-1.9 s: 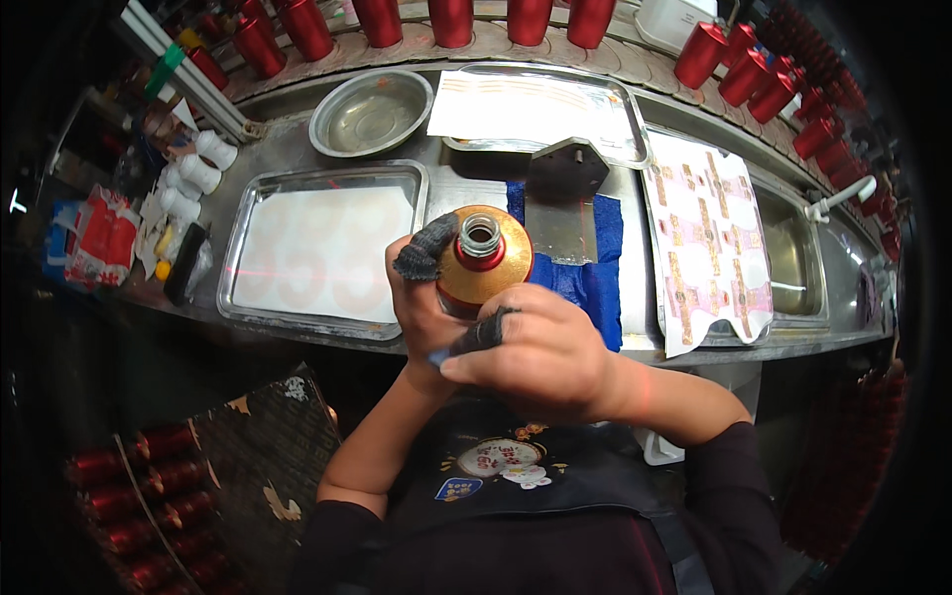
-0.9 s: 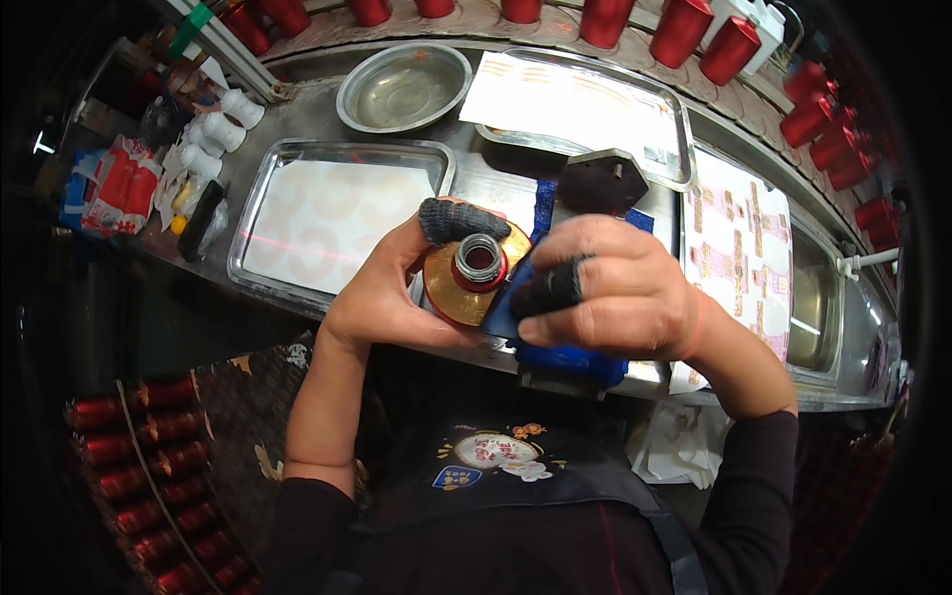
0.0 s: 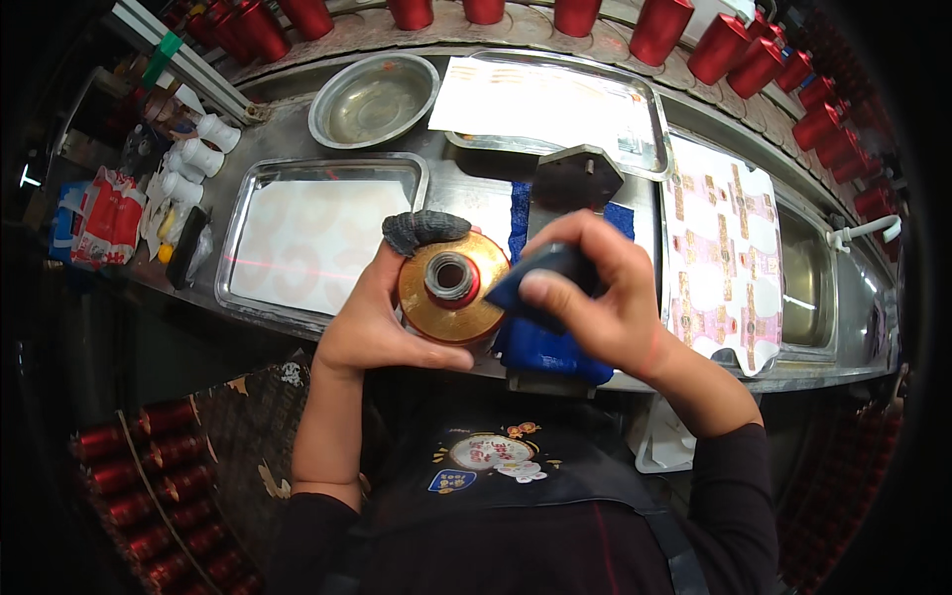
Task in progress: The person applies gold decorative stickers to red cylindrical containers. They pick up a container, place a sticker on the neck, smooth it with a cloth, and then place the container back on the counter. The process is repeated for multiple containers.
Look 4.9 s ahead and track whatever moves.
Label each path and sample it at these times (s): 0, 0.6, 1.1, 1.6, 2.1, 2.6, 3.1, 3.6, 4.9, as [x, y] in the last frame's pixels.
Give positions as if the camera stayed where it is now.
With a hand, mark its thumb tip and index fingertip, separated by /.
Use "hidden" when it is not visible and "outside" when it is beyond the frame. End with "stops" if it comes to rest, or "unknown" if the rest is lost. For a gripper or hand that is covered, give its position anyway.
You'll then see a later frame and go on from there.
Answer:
red bottle with gold shoulder: [452, 289] [474, 291] [468, 269] [444, 239] [445, 247] [436, 245] [584, 293] [587, 271] [585, 268]
blue scraper: [533, 283] [463, 169] [520, 269] [416, 287] [514, 285] [586, 284] [634, 384] [632, 364] [647, 395]
left hand: [463, 370]/[452, 217] [487, 362]/[436, 208] [514, 318]/[442, 225] [479, 288]/[416, 203] [428, 288]/[453, 231] [424, 221]/[383, 174] [598, 233]/[563, 221] [617, 224]/[566, 202] [382, 231]/[380, 204]
right hand: [532, 277]/[540, 245] [447, 197]/[447, 173] [540, 289]/[520, 277] [462, 308]/[417, 300] [485, 352]/[496, 345] [584, 285]/[586, 268] [596, 392]/[627, 302] [600, 364]/[626, 286] [636, 361]/[655, 299]

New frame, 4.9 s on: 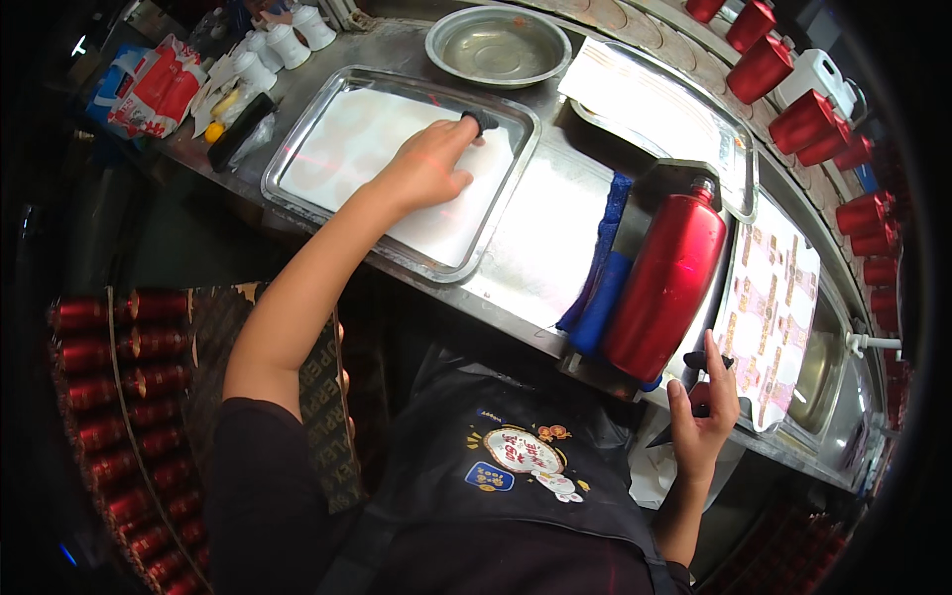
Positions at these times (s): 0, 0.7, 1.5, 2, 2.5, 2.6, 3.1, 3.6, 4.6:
blue scraper: [674, 424] [677, 418] [704, 406] [747, 349] [781, 288] [822, 348] [744, 453] [704, 490] [744, 436]
translucent white cover sheet: [390, 171] [397, 176] [363, 135] [562, 37] [801, 163] [809, 212] [784, 518] [678, 461] hidden
left hand: [463, 173]/[471, 145] [462, 131]/[463, 126] [349, 24]/[373, 14] unknown
right hand: [672, 388]/[710, 335] [673, 384]/[709, 336] [682, 387]/[717, 340] [650, 254]/[720, 152] [828, 232]/[833, 206] [860, 307]/[867, 284] [796, 538]/[797, 536] [726, 483]/[714, 491] [780, 408]/[798, 395]

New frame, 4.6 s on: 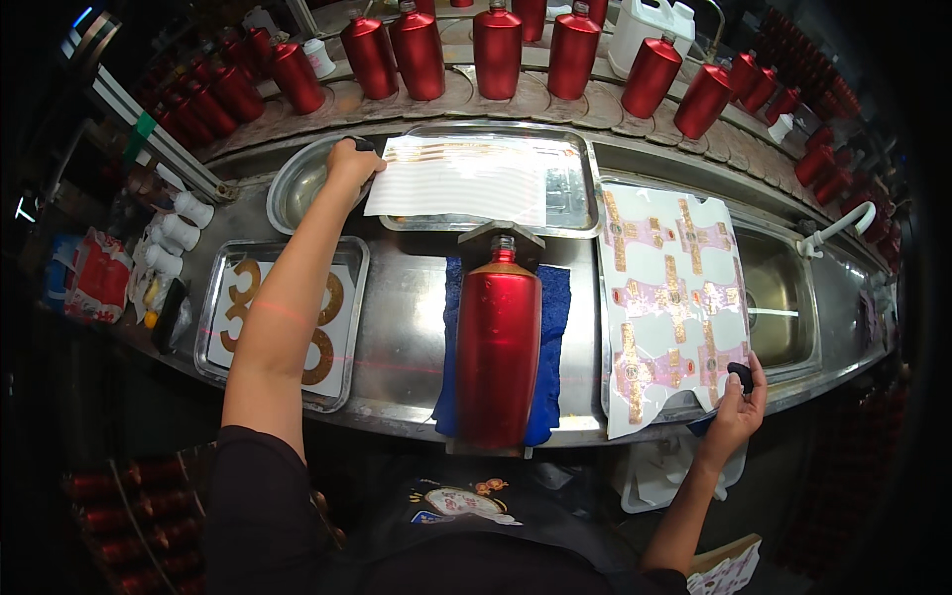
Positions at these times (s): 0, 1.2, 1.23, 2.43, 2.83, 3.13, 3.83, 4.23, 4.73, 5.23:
blue scraper: [702, 425] [672, 385] [662, 400] [570, 481] [578, 486] [579, 484] [580, 482] [577, 482] [573, 475] [573, 471]
thin gold sticker strip: hidden [597, 324] [586, 347] [512, 421] [521, 425] [516, 423] [522, 424] [521, 422] [517, 418] [526, 420]
left hand: [384, 163]/[366, 154] [575, 315]/[580, 255] [557, 347]/[563, 285] [477, 421]/[440, 341] [486, 421]/[447, 335] [472, 413]/[444, 337] [486, 423]/[453, 345] [470, 451]/[471, 429] [461, 447]/[466, 425] [471, 443]/[487, 429]
right hand: [732, 379]/[749, 354] [631, 332]/[632, 332] [622, 352]/[625, 354] [551, 424]/[554, 429] [563, 426]/[565, 434] [561, 425]/[565, 432] [562, 426]/[566, 433] [561, 427]/[565, 434] [557, 420]/[562, 426] [550, 417]/[556, 423]

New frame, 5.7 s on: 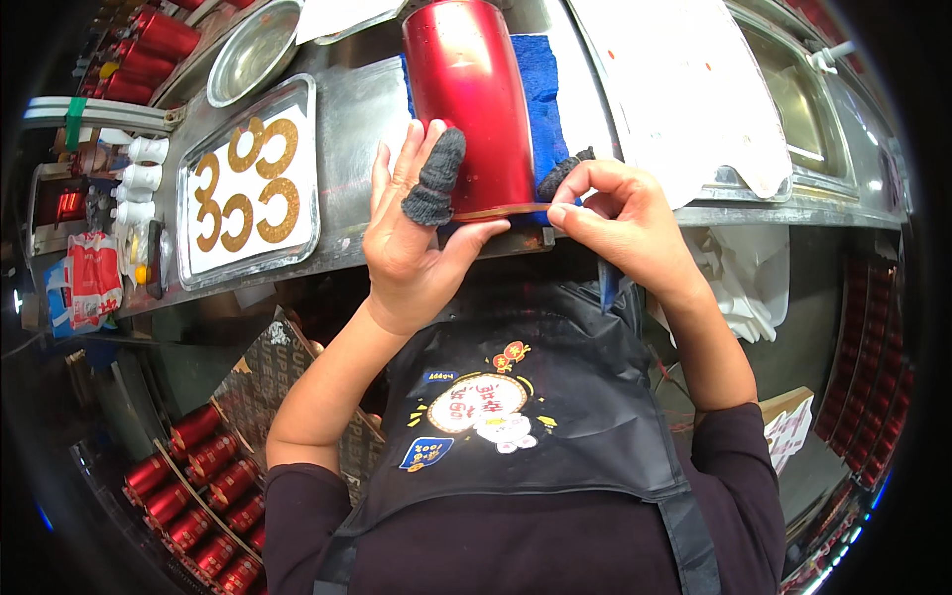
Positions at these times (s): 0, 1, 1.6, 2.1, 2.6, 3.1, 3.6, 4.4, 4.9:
blue scraper: [608, 280] [613, 274] [624, 277] [609, 274] [621, 277] [623, 289] [620, 273] [626, 276] [612, 259]
left hand: [491, 224]/[464, 152] [498, 220]/[464, 143] [475, 250]/[472, 215] [491, 225]/[455, 159] [472, 252]/[461, 214] [459, 251]/[446, 220] [471, 241]/[487, 208] [465, 255]/[450, 218] [495, 243]/[492, 224]
right hand: [555, 214]/[565, 218] [557, 209]/[571, 214] [570, 207]/[585, 211] [551, 211]/[564, 214] [564, 208]/[580, 212] [568, 215]/[582, 221] [566, 202]/[580, 207] [568, 206]/[583, 211] [562, 198]/[576, 202]

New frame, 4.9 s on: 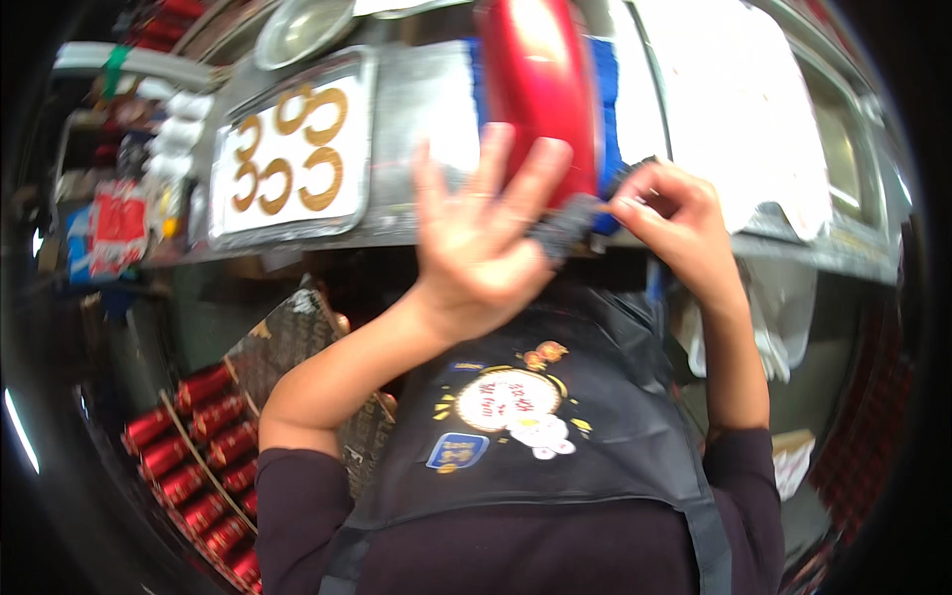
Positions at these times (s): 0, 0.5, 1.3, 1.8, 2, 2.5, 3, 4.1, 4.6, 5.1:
blue scraper: [656, 277] [659, 282] [663, 292] [647, 296] [660, 307] [652, 284] [640, 295] [575, 309] [575, 309] [595, 299]
thin gold sticker strip: [568, 212] [571, 210] [575, 210] [551, 213] [556, 215] [558, 211] [547, 215] [555, 215] [562, 213] [530, 211]
left hand: [545, 243]/[544, 224] [527, 246]/[495, 185] [524, 240]/[539, 209] [526, 237]/[500, 171] [515, 253]/[499, 209] [553, 230]/[579, 198] [514, 250]/[501, 212] [503, 250]/[484, 197] [512, 257]/[509, 216] [550, 243]/[537, 226]
right hand: [617, 210]/[628, 215] [625, 215]/[635, 221] [618, 216]/[627, 220] [602, 222]/[611, 227] [615, 222]/[625, 230] [605, 212]/[614, 220] [596, 215]/[605, 223] [542, 224]/[599, 187] [547, 210]/[598, 184] [591, 212]/[591, 186]

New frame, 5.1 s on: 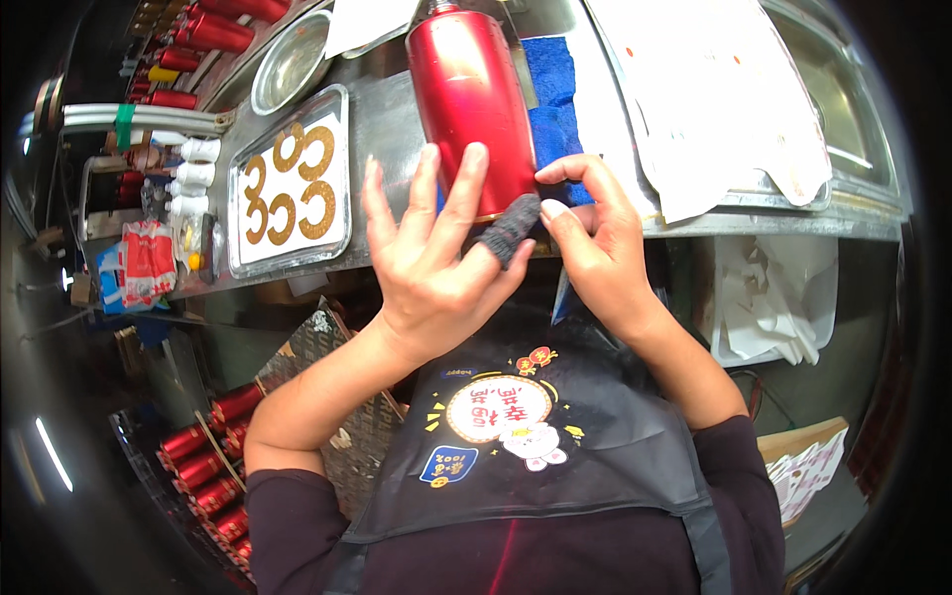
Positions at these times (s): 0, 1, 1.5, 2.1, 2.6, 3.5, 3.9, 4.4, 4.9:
blue scraper: [564, 297] [593, 287] [585, 291] [578, 280] [582, 278] [587, 274] [586, 269] [730, 179] [799, 129]
thin gold sticker strip: [488, 219] [500, 216] [485, 219] [498, 215] [494, 213] [505, 216] [508, 220] [506, 221] [498, 230]
left hand: [513, 247]/[494, 232] [499, 223]/[437, 145] [516, 210]/[445, 130] [510, 213]/[440, 135] [518, 205]/[460, 124] [511, 212]/[450, 136] [521, 211]/[460, 130] [512, 219]/[439, 140] [509, 217]/[420, 135]
right hand: [551, 211]/[546, 185] [567, 266]/[556, 233] [561, 266]/[547, 242] [555, 253]/[541, 235] [562, 250]/[518, 240] [565, 253]/[553, 230] [566, 254]/[554, 230] [536, 285]/[504, 260] [809, 76]/[806, 69]

